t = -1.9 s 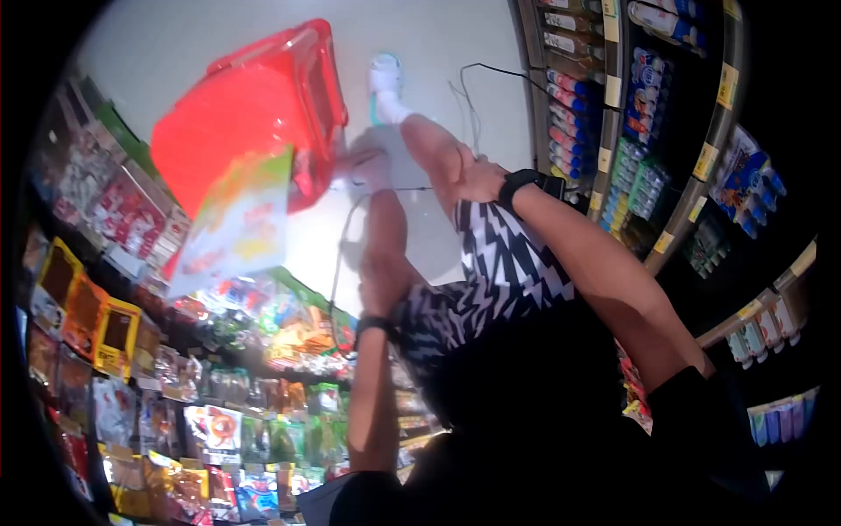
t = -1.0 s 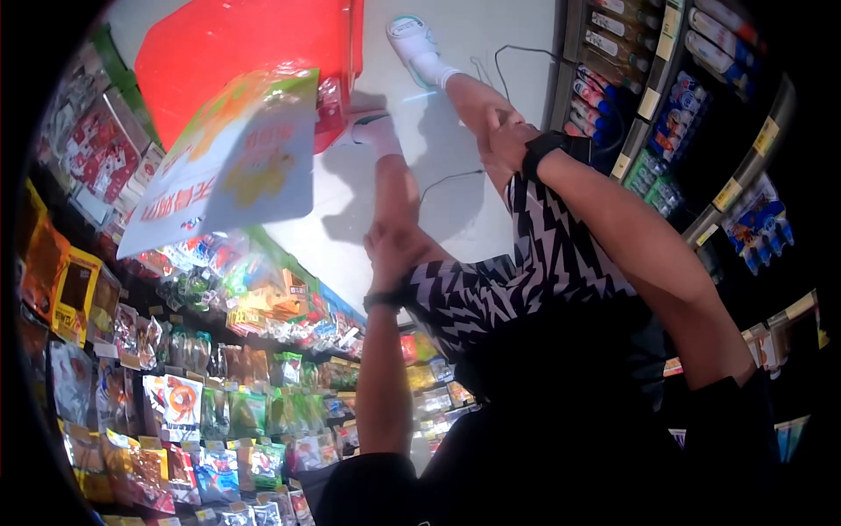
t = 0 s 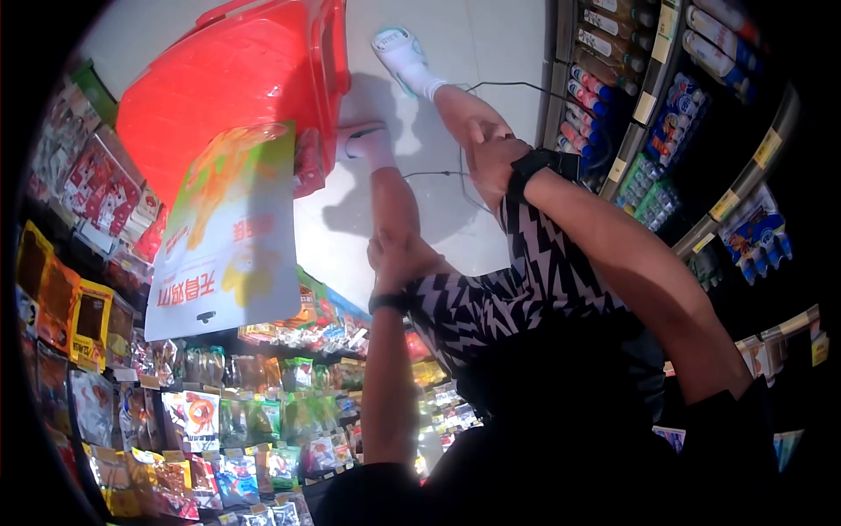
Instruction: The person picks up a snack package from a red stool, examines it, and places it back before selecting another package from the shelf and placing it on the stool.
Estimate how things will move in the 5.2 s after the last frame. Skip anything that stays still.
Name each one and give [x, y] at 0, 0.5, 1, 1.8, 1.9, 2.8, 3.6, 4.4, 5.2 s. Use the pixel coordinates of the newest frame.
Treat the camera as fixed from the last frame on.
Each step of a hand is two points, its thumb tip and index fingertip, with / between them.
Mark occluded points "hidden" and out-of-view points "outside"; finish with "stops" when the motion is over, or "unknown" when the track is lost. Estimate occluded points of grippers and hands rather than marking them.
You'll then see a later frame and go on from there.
left hand: [434, 251]/[409, 242] [435, 244]/[416, 241] [442, 260]/[425, 250] [430, 252]/[403, 230] [436, 257]/[413, 229] [472, 258]/[455, 264] [384, 366]/[398, 361] [331, 357]/[346, 358] [378, 317]/[374, 317]
right hand: [476, 170]/[484, 144] [472, 165]/[469, 123] [476, 172]/[471, 126] [468, 173]/[465, 127] [467, 177]/[462, 129] [447, 197]/[449, 168] [507, 221]/[506, 195] [488, 285]/[485, 257] [549, 278]/[547, 262]

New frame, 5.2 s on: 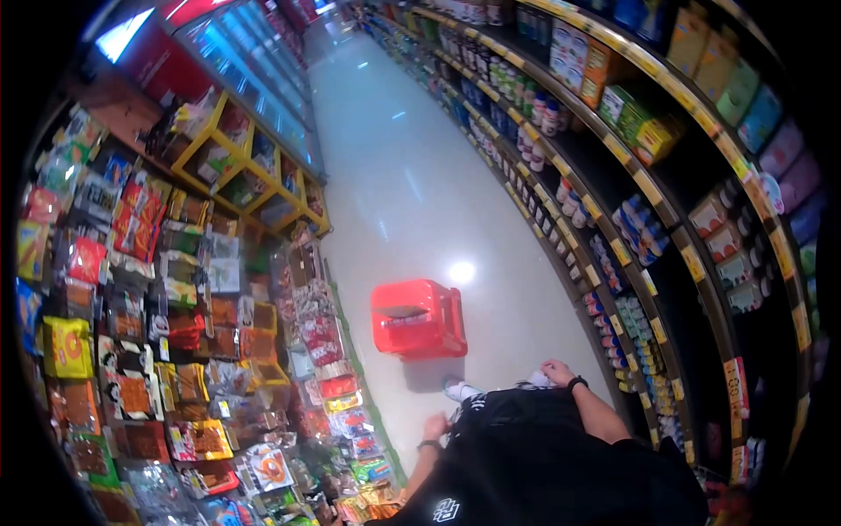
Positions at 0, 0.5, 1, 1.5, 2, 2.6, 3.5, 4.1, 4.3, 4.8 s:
left hand: [446, 408]/[446, 418] [482, 386]/[477, 397] [531, 357]/[521, 362] [523, 366]/[515, 369] [537, 373]/[529, 370] [616, 343]/[610, 341] [594, 285]/[587, 285] stops
right hand: [541, 363]/[543, 362] [602, 384]/[601, 386] [582, 428]/[582, 429] [543, 462]/[542, 464] [560, 459]/[560, 462] [584, 450]/[584, 451] [550, 384]/[545, 386] [550, 387]/[548, 389] [555, 387]/[551, 387] [557, 384]/[553, 388]

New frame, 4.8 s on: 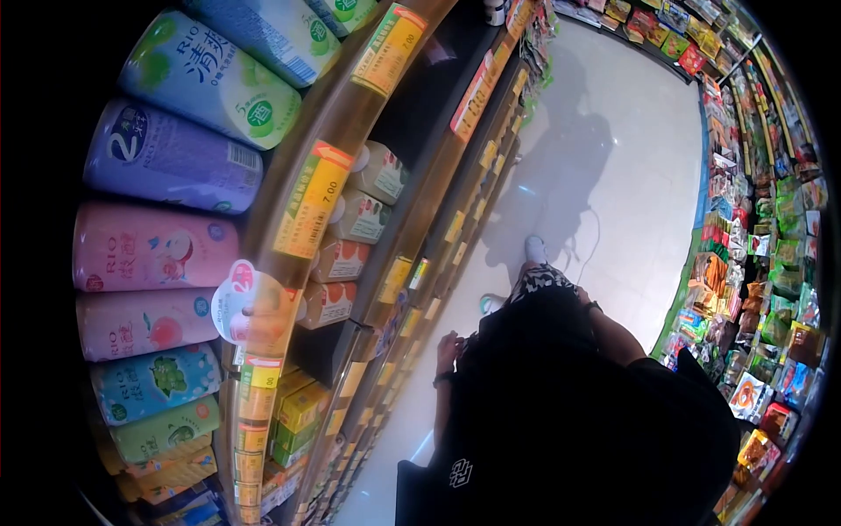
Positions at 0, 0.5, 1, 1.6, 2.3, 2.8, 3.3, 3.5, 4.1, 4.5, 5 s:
red four-pack of milk cartons: hidden hidden hidden [505, 55] hidden hidden hidden hidden [463, 182] [485, 263] [459, 376]
left hand: [455, 329]/[459, 331] [455, 322]/[458, 324] [451, 282]/[450, 284] [495, 134]/[495, 139] [506, 136]/[505, 136] [499, 141]/[493, 142] [475, 160]/[466, 163] [473, 169]/[471, 179] [463, 211]/[445, 214] [480, 297]/[473, 296] [446, 405]/[455, 395]
right hand: [563, 289]/[566, 286] [566, 272]/[558, 279] [567, 243]/[575, 238] [529, 83]/[524, 82] [493, 61]/[485, 53] [500, 78]/[491, 70] [482, 128]/[469, 120] [494, 121]/[493, 119] [476, 157]/[463, 145] [452, 224]/[459, 226] [423, 343]/[437, 354]

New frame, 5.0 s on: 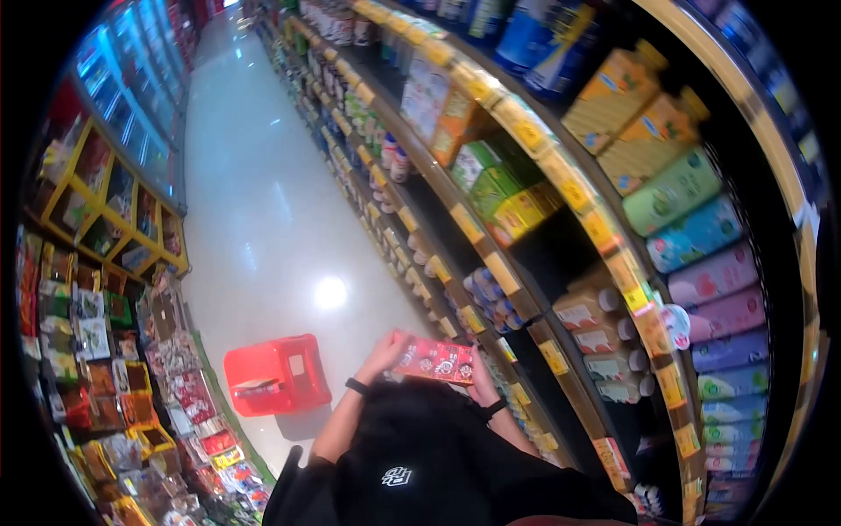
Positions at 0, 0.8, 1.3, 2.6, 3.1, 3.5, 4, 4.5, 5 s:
red four-pack of milk cartons: [435, 360] [346, 332] [319, 325] [226, 308] [221, 305] [222, 349] [247, 379] [242, 367] [235, 354]
left hand: [408, 330]/[405, 338] [306, 345]/[323, 348] [285, 325]/[299, 336] [220, 340]/[239, 341] [231, 336]/[246, 344] [237, 351]/[249, 369] [265, 367]/[284, 377] [253, 354]/[271, 360] [253, 342]/[263, 351]
right hand: [474, 344]/[455, 347] [355, 288]/[350, 303] [332, 286]/[330, 305] [214, 287]/[224, 297] [203, 293]/[213, 301] [204, 336]/[219, 339] [226, 380]/[236, 376] [232, 380]/[243, 369] [226, 361]/[235, 354]

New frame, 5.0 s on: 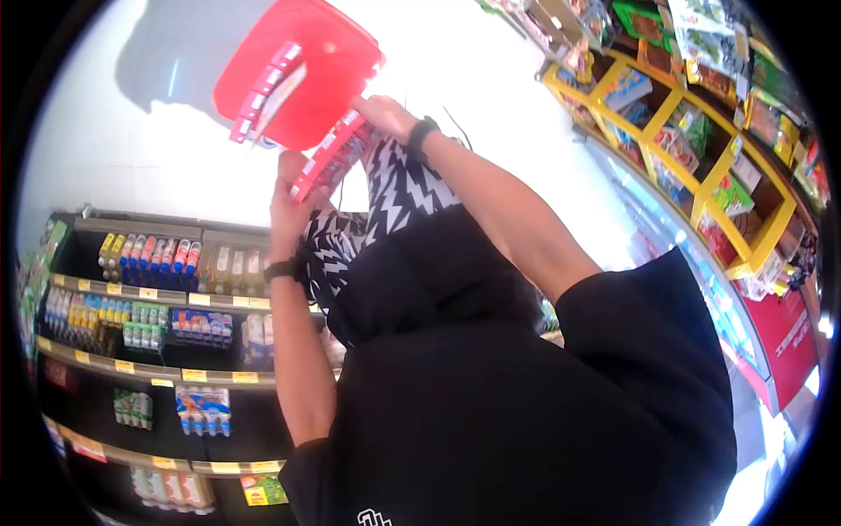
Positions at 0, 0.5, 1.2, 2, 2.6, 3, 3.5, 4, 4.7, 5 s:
red four-pack of milk cartons: [331, 155] [313, 132] [294, 132] [287, 111] [291, 112] [290, 111] stops
left hand: [321, 185]/[298, 180] [303, 162]/[281, 159] [289, 157]/[276, 166] [276, 140]/[263, 143] [270, 144]/[263, 143] [269, 140]/[258, 139] [270, 143]/[258, 139] [270, 140]/[263, 142] [281, 223]/[277, 214] [310, 221]/[314, 218]
right hand: [354, 98]/[354, 109] [331, 81]/[330, 79] [317, 86]/[335, 79] [311, 60]/[312, 56] [310, 64]/[312, 55] [314, 65]/[313, 59] [313, 64]/[312, 58] [311, 61]/[311, 55] [459, 114]/[453, 111] [448, 132]/[443, 127]

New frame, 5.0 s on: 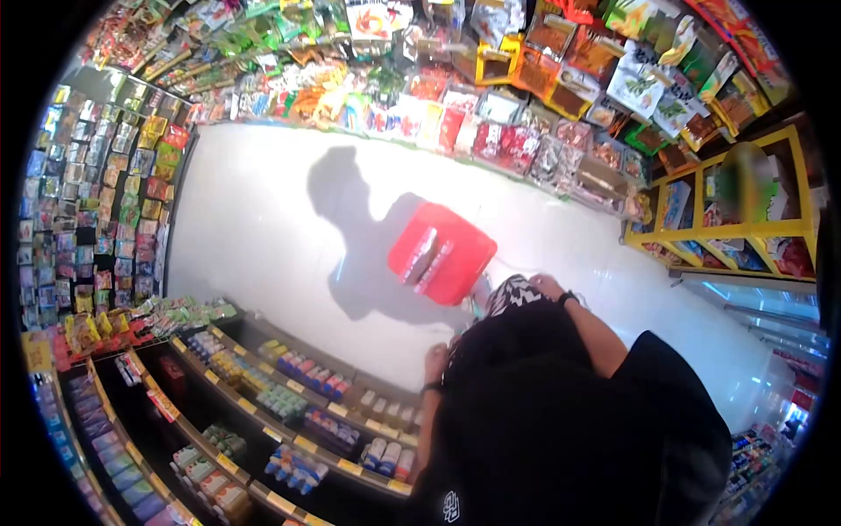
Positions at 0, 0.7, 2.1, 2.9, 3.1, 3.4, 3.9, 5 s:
left hand: [442, 341]/[445, 344] [486, 374]/[482, 374] [449, 366]/[450, 366] [436, 375]/[440, 374] [434, 376]/[437, 374] [429, 376]/[434, 375] [431, 380]/[436, 380] [438, 378]/[445, 377]
right hand: [529, 279]/[528, 278] [585, 322]/[586, 322] [537, 274]/[538, 272] [524, 291]/[527, 289] [525, 285]/[526, 284] [519, 288]/[522, 288] stops

